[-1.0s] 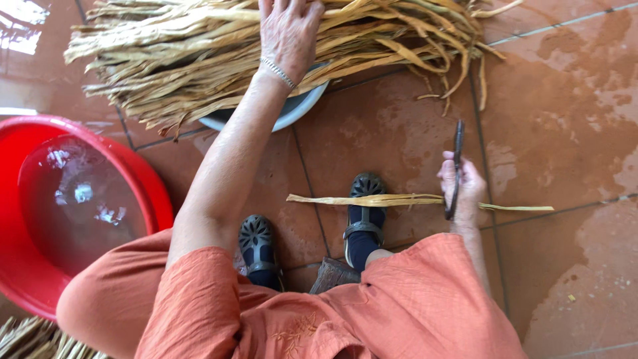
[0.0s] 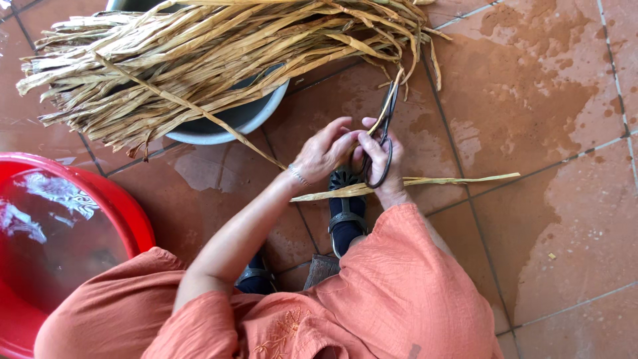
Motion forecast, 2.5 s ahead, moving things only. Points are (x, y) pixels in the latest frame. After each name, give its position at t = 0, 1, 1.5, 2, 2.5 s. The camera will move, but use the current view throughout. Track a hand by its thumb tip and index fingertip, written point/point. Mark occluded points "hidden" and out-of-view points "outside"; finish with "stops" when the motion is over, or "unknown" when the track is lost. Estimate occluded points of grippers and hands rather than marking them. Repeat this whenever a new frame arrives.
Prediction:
black metal scissors: (385, 135) (390, 148) (392, 147) (391, 139) (529, 171)
long dried plant stalk: (254, 149) (249, 159) (247, 156) (243, 141) (352, 154)
left hand: (350, 145)/(348, 124) (338, 145)/(346, 151) (353, 156)/(357, 159) (354, 153)/(346, 153) (252, 153)/(254, 145)
right hand: (367, 136)/(369, 122) (387, 144)/(371, 138) (383, 141)/(378, 138) (376, 144)/(381, 132) (512, 155)/(523, 158)

